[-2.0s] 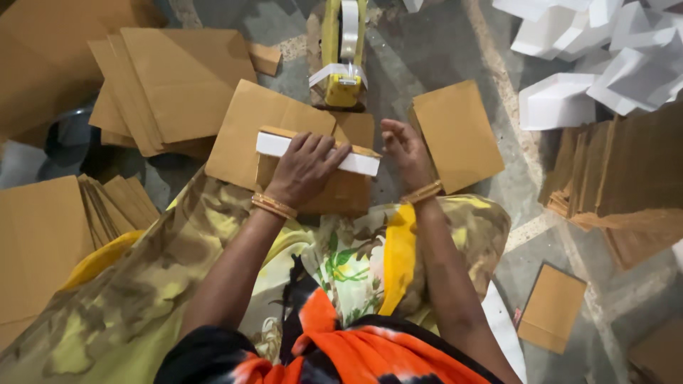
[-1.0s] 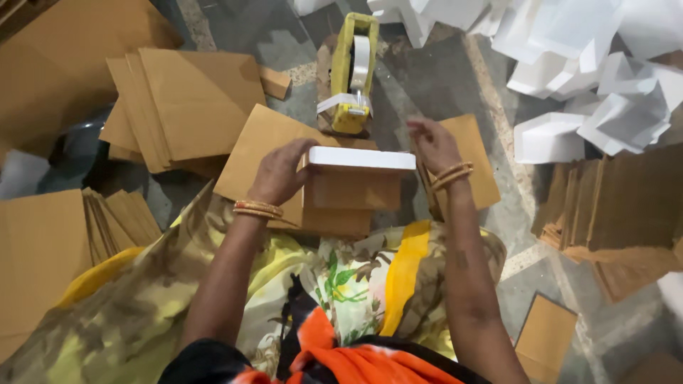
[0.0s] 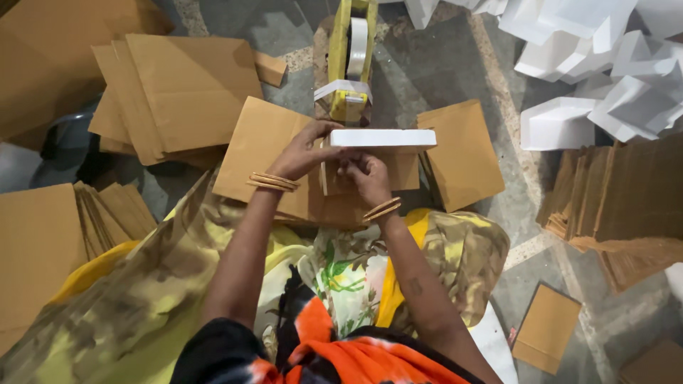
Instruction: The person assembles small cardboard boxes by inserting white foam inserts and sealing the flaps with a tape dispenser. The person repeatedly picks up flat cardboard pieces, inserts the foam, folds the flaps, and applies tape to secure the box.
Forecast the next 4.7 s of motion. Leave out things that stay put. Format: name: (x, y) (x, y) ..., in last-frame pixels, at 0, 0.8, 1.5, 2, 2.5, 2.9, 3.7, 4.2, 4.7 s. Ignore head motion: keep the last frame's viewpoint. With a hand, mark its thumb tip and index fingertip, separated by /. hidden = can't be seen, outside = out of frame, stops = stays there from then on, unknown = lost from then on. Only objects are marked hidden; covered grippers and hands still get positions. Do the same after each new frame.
white foam corner piece clad in brown cardboard: (379, 155) (377, 166) (377, 190) (372, 200) (376, 198) (216, 103) hidden hidden hidden
white L-shaped foam piece: hidden hidden hidden hidden hidden hidden hidden (510, 18) (344, 164)
large creased brown cardboard sheet: hidden hidden hidden hidden hidden (295, 191) (294, 171) (297, 172) (275, 185)
left hand: (342, 152)/(340, 129) (337, 163)/(342, 134) (341, 186)/(334, 163) (352, 201)/(357, 171) (351, 198)/(340, 168) (251, 165)/(228, 122) (263, 168)/(234, 141) (265, 161)/(260, 152) (273, 159)/(273, 145)
right hand: (347, 167)/(343, 161) (354, 121)/(366, 85) (352, 157)/(365, 117) (356, 165)/(350, 140) (380, 146)/(380, 136) (452, 163)/(445, 161) (436, 20)/outside (473, 50)/(497, 43) (389, 207)/(407, 192)

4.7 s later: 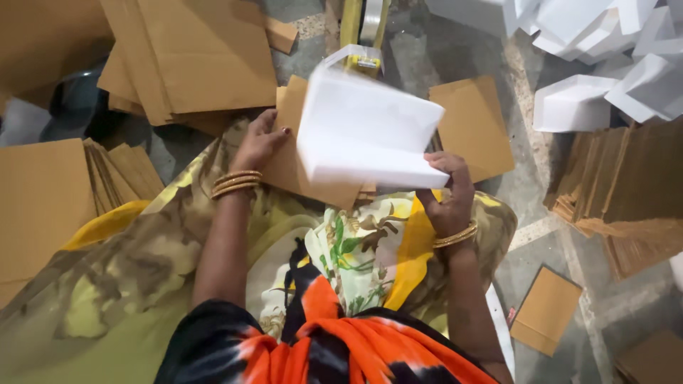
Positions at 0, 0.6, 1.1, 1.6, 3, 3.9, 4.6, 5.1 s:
white L-shaped foam piece: (368, 133) (356, 163) (360, 156) (350, 152) (341, 141) (350, 131) (345, 139) (343, 134)
large creased brown cardboard sheet: (290, 155) (332, 113) (376, 116) (340, 195) (333, 185) hidden hidden hidden
small creased brown cardboard sheet: (472, 129) (472, 129) (472, 129) (472, 129) (480, 134) (351, 179) (343, 177) (345, 169)
left hand: (289, 128)/(290, 114) (340, 145)/(319, 110) (348, 148)/(360, 123) (345, 150)/(354, 124) (350, 141)/(355, 113) (356, 137)/(360, 116) (351, 150)/(351, 126) (346, 150)/(347, 122)
right hand: (412, 180)/(433, 165) (411, 167)/(396, 149) (394, 188)/(389, 146) (379, 179)/(392, 145) (450, 157)/(473, 132) (352, 218)/(350, 187) (377, 183)/(378, 169) (363, 160)/(409, 107)

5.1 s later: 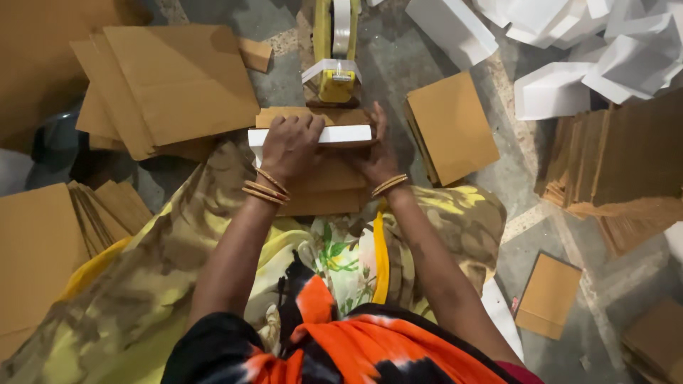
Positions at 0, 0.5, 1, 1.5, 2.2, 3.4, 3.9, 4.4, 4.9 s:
white L-shaped foam piece: (318, 137) (314, 137) (315, 133) (316, 132) (330, 136) (303, 123) stops
small creased brown cardboard sheet: (323, 169) (320, 169) (314, 164) (312, 162) (324, 167) (314, 151) stops
left hand: (323, 151)/(320, 124) (322, 151)/(320, 122) (272, 151)/(267, 128) (275, 151)/(272, 124) (297, 155)/(281, 132) (308, 124)/(309, 113) (307, 122)/(307, 114) (310, 125)/(309, 113) (310, 129)/(310, 114)
right hand: (341, 159)/(378, 104) (340, 155)/(357, 114) (339, 151)/(351, 132) (343, 148)/(350, 131) (355, 151)/(363, 130) (368, 71)/(363, 66) (347, 146)/(346, 144) (356, 133)/(368, 124) (358, 101)/(363, 71)

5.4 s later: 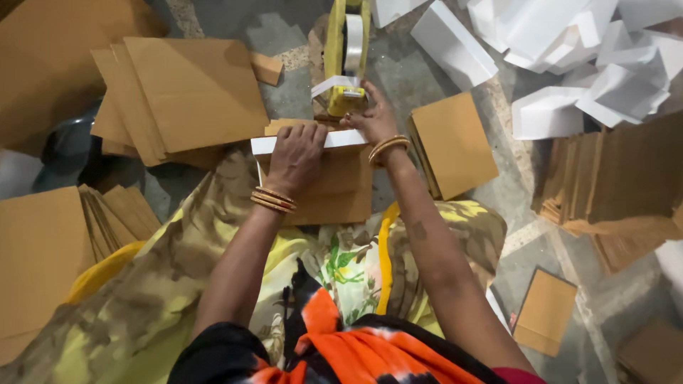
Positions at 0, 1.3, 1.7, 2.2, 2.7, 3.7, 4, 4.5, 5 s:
white L-shaped foam piece: (315, 142) (360, 148) (354, 146) (378, 132) (379, 132) (381, 138) (377, 142) (379, 137) (382, 152)
small creased brown cardboard sheet: (328, 173) (349, 178) (348, 177) (368, 165) (373, 164) (370, 169) (370, 171) (370, 171) (376, 180)
left hand: (319, 147)/(324, 132) (313, 155)/(317, 131) (309, 154)/(314, 132) (335, 138)/(342, 120) (350, 147)/(341, 126) (341, 153)/(338, 129) (339, 157)/(335, 129) (335, 152)/(333, 124) (342, 169)/(342, 146)
right hand: (349, 121)/(363, 84) (399, 165)/(398, 142) (370, 89)/(364, 91) (350, 159)/(347, 155) (344, 163)/(341, 158) (350, 117)/(364, 79) (347, 116)/(363, 75) (352, 122)/(371, 74) (345, 133)/(345, 124)

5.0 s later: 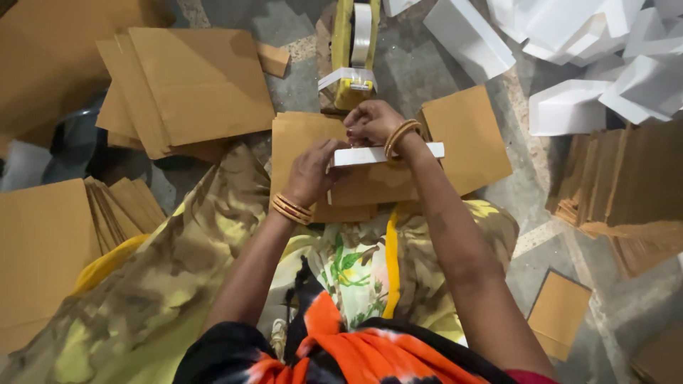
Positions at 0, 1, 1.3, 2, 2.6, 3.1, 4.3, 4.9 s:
white L-shaped foam piece: (385, 154) (388, 155) (391, 153) (327, 141) (330, 146) (326, 139) (333, 157) (350, 153)
small creased brown cardboard sheet: (379, 182) (379, 186) (379, 186) (337, 174) (336, 177) (336, 175) (337, 186) (349, 186)
left hand: (345, 171)/(344, 147) (345, 166)/(350, 141) (340, 173)/(339, 142) (317, 147)/(321, 132) (323, 151)/(322, 139) (322, 152)/(320, 132) (326, 159)/(328, 145) (351, 158)/(355, 141)
right hand: (349, 133)/(348, 124) (348, 123)/(358, 120) (360, 170)/(358, 142) (364, 208)/(368, 198) (364, 84)/(364, 91) (370, 157)/(370, 153) (365, 141)/(378, 100) (374, 169)/(366, 140)

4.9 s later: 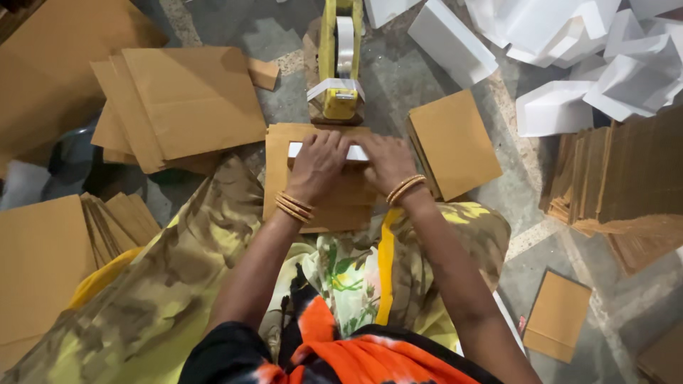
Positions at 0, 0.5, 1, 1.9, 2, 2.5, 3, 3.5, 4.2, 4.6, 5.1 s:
white L-shaped foam piece: (344, 153) (347, 155) (356, 141) (358, 145) (358, 147) (363, 149) (367, 150) (362, 171) (359, 207) (361, 208) (367, 199)
large creased brown cardboard sheet: hidden hidden hidden hidden hidden hidden hidden (357, 157) (363, 182) (363, 184) (369, 175)
small creased brown cardboard sheet: (344, 185) (343, 183) (351, 174) (351, 178) (352, 180) (354, 181) (357, 181) (351, 195) (349, 223) (349, 225) (354, 216)
left hand: (345, 157)/(348, 140) (349, 79)/(337, 82) (329, 154)/(324, 154) (317, 154)/(305, 155) (316, 156)/(303, 153) (319, 117)/(318, 123) (333, 112)/(333, 121) (332, 141)/(326, 142) (332, 159)/(328, 143) (331, 149)/(322, 147) (320, 161)/(326, 152)
right hand: (368, 168)/(359, 139) (379, 168)/(364, 142) (382, 161)/(373, 135) (386, 166)/(376, 141) (387, 167)/(377, 140) (392, 169)/(380, 142) (395, 171)/(383, 142) (396, 185)/(382, 158) (390, 214)/(378, 188) (393, 216)/(380, 190) (403, 208)/(393, 179)

